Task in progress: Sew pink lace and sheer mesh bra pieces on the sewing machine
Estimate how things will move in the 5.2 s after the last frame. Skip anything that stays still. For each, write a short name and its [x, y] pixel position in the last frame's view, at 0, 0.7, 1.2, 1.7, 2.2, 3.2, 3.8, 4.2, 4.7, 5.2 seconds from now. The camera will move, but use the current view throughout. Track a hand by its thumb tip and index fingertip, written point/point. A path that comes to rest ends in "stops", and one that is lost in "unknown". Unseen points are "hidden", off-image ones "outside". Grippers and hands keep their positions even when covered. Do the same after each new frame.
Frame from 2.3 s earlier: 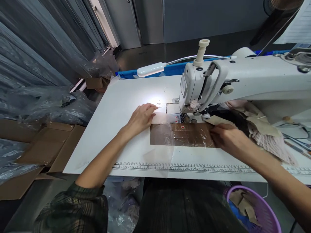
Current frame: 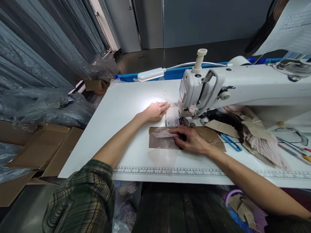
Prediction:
sheer pink mesh piece: [164, 146] [167, 142] [164, 137] [165, 133] [171, 137] [163, 148] [167, 139] [172, 140] [169, 141] [164, 139]
left hand: [166, 114]/[169, 110] [165, 130]/[162, 131] [170, 128]/[167, 130] [150, 117]/[151, 112] [175, 150]/[173, 152] [165, 126]/[162, 133] [163, 127]/[166, 128] [169, 146]/[171, 138] [169, 136]/[169, 139] [158, 124]/[161, 123]
right hand: [176, 138]/[169, 134] [178, 132]/[173, 126] [164, 143]/[167, 138] [178, 138]/[177, 139] [177, 142]/[173, 133] [177, 135]/[177, 137] [186, 128]/[186, 131] [182, 131]/[180, 133] [174, 142]/[174, 138] [175, 139]/[176, 143]

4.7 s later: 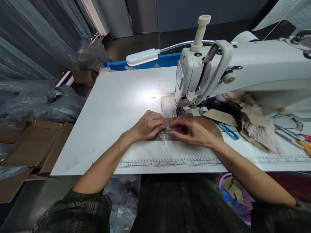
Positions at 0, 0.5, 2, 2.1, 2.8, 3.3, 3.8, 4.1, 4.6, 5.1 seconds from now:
sheer pink mesh piece: [166, 133] [161, 131] [164, 129] [164, 128] [163, 129] [170, 129] [171, 126] stops
sheer pink mesh piece: [167, 102] [167, 102] [170, 97] [169, 96] [167, 101] [168, 92] stops
left hand: [166, 128]/[165, 131] [154, 116]/[157, 114] [169, 101]/[173, 100] [165, 101]/[169, 99] [161, 110]/[164, 102] [170, 138]/[170, 139] [171, 133]/[172, 132] [172, 141]/[173, 140] stops
right hand: [171, 134]/[171, 130] [172, 131]/[173, 134] [180, 130]/[170, 128] [180, 131]/[170, 128] [186, 126]/[172, 124] [184, 128]/[172, 128] [189, 128]/[180, 129] [183, 129]/[174, 124] [185, 129]/[175, 125] [186, 133]/[176, 133]

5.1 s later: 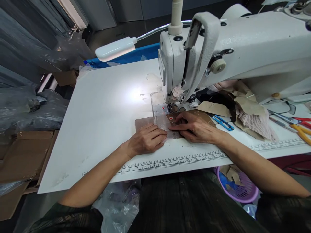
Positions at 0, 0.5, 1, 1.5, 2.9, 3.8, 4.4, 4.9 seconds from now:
left hand: [165, 141]/[166, 139] [167, 142]/[167, 137] [165, 139]/[164, 139] [165, 139]/[165, 138] [168, 133]/[163, 122] [166, 122]/[169, 111] [168, 122]/[169, 112] [168, 124]/[169, 118]
right hand: [179, 131]/[169, 131] [178, 131]/[169, 131] [177, 127]/[167, 122] [178, 127]/[167, 123] [178, 132]/[168, 132] [177, 126]/[168, 123] stops

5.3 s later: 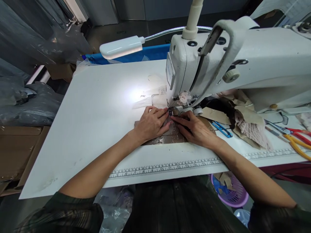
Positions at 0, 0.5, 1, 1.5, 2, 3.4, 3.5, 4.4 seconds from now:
sheer pink mesh piece: [168, 124] [167, 122] [168, 120] [169, 122] [169, 122] [166, 118] [166, 118] [161, 115]
left hand: [170, 125]/[170, 116] [168, 136]/[170, 132] [166, 122]/[168, 122] [169, 131]/[170, 130] [169, 132]/[171, 132] [166, 129]/[170, 121] [166, 129]/[170, 120] [167, 126]/[168, 113]
right hand: [179, 127]/[171, 118] [183, 121]/[178, 120] [179, 132]/[169, 127] [181, 135]/[170, 132] [181, 128]/[171, 123] [179, 126]/[171, 118] [178, 126]/[171, 117] [186, 115]/[187, 119]

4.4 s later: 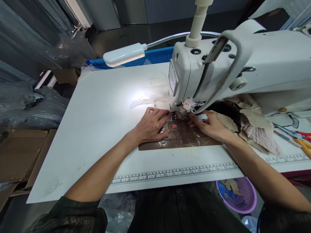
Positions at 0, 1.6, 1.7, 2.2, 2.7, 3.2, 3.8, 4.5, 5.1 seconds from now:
sheer pink mesh piece: [164, 118] [155, 131] [158, 133] [160, 135] [159, 134] [158, 135] [157, 171] [168, 176] [161, 203]
sheer pink mesh piece: [148, 96] [148, 96] [148, 96] [148, 96] [148, 96] [148, 96] [142, 135] [153, 139] [153, 139]
blue thread snips: [227, 133] [227, 133] [227, 134] [230, 137] [176, 119] [173, 121] [179, 156] [189, 166] [176, 177]
left hand: [170, 130]/[171, 117] [154, 142]/[150, 123] [157, 147]/[152, 126] [157, 143]/[159, 132] [153, 137]/[156, 134] [152, 137]/[155, 134] [143, 162]/[137, 158] [154, 169]/[151, 185] [162, 198]/[151, 175]
right hand: [190, 119]/[190, 123] [243, 142]/[234, 139] [237, 139]/[228, 135] [234, 139]/[235, 141] [177, 128]/[176, 119] [174, 127]/[172, 120] [174, 167]/[174, 158] [191, 173]/[180, 167] unknown

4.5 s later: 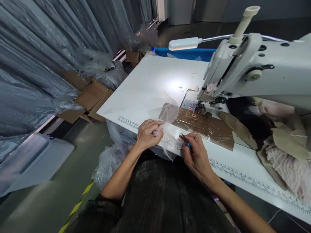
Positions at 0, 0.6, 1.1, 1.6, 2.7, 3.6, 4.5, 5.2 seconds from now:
sheer pink mesh piece: [168, 139] [155, 151] [150, 152] [155, 154] [148, 161] [152, 166] [146, 171] [149, 176]
blue thread snips: [187, 142] [172, 142] [159, 141] [175, 144] hidden [169, 163] [166, 180] [168, 172]
left hand: [161, 130]/[154, 136] [157, 147]/[158, 132] [153, 154]/[157, 149] [160, 151]/[163, 150] [157, 158]/[157, 159] [155, 152]/[156, 148] [149, 178]/[157, 163] [151, 165]/[153, 162]

